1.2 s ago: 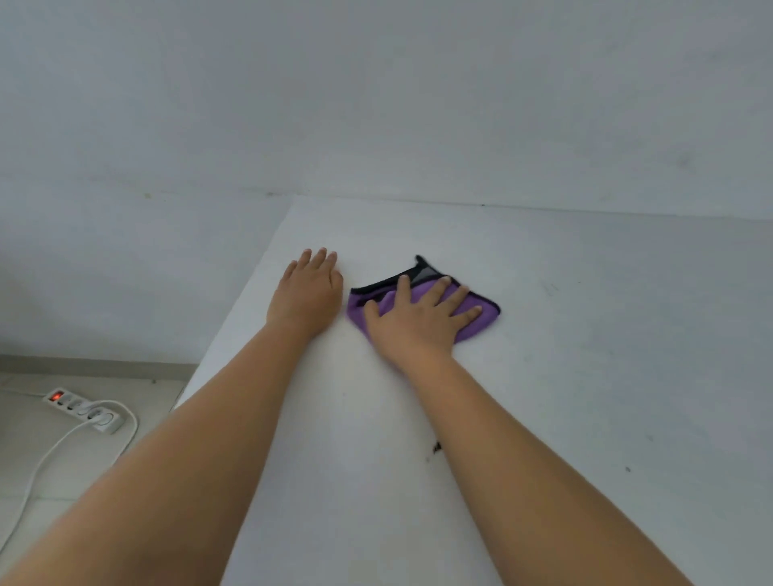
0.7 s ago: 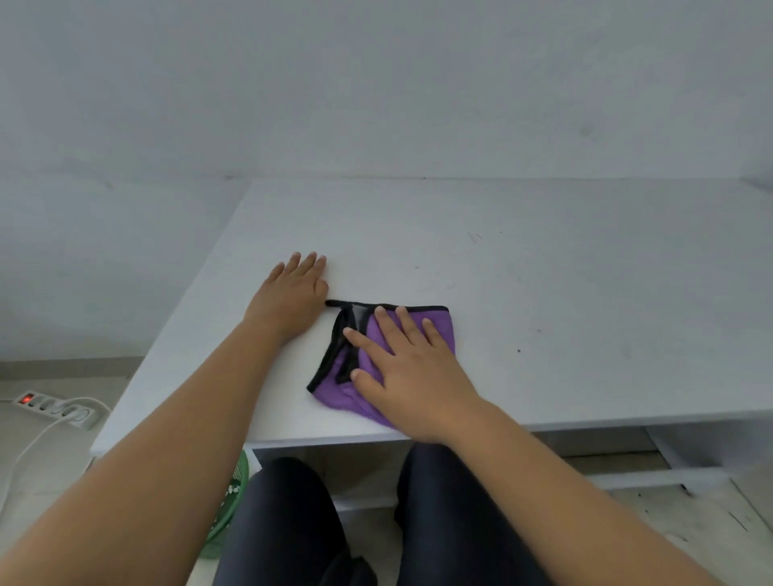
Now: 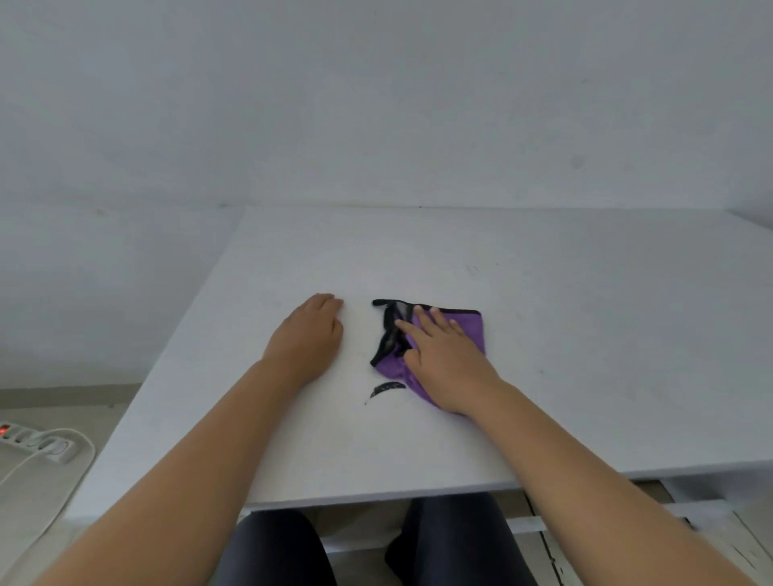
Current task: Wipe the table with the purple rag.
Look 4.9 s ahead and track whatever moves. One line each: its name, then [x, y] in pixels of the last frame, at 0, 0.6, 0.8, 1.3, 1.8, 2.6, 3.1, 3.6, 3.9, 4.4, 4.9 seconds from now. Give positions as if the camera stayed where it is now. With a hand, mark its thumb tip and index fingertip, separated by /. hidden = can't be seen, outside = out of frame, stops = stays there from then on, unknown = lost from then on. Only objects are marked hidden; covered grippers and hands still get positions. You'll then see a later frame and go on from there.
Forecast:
purple rag with black trim: [430, 347] [463, 274] [512, 297] [599, 394] [522, 335] [486, 256] [528, 267] [528, 246] [591, 284] [662, 379] [568, 395]
left hand: [332, 314]/[339, 294] [368, 296]/[360, 271] [366, 295]/[362, 274] [454, 325]/[456, 304] [450, 305]/[449, 283] [457, 276]/[444, 250] [456, 275]/[443, 249] [456, 276]/[444, 250] [455, 278]/[442, 255] [447, 310]/[439, 284] [490, 318]/[487, 291]
right hand: [406, 345]/[399, 312] [439, 267]/[452, 252] [481, 288]/[503, 271] [560, 377]/[582, 346] [498, 325]/[499, 297] [468, 246]/[469, 233] [503, 255]/[526, 246] [502, 238]/[521, 229] [551, 269]/[583, 260] [613, 360]/[642, 334] [618, 346]/[612, 315]

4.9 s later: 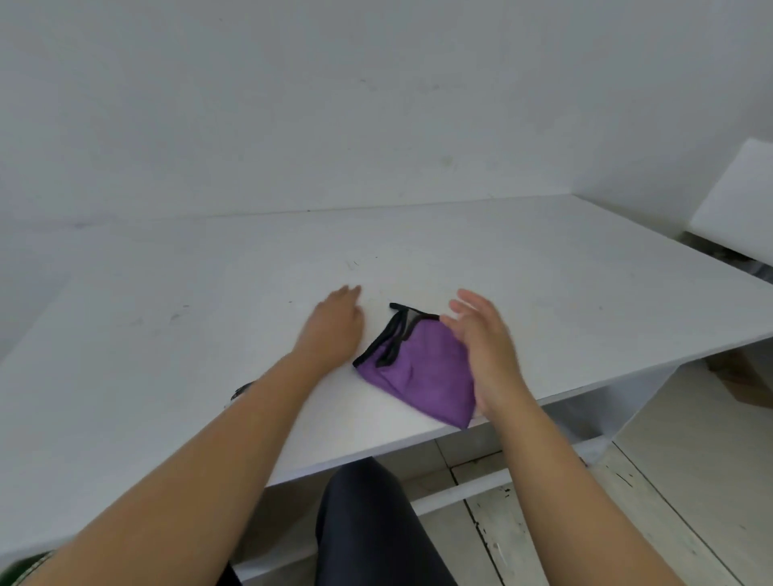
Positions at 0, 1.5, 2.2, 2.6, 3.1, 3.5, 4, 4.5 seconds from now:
purple rag with black trim: [423, 366] outside outside [72, 253] [166, 221] [169, 192] [153, 233] [160, 239]
left hand: [355, 307]/[355, 282] [47, 461]/[42, 406] outside [62, 210]/[25, 169] [120, 183]/[125, 156] [110, 183]/[129, 165] [128, 249]/[122, 208] [134, 247]/[158, 226]
right hand: [456, 316]/[451, 290] [214, 373]/[240, 328] [172, 372]/[190, 338] [80, 276]/[55, 270] [172, 165]/[131, 136] [195, 157]/[167, 163] [177, 241]/[163, 196] [182, 239]/[178, 223]

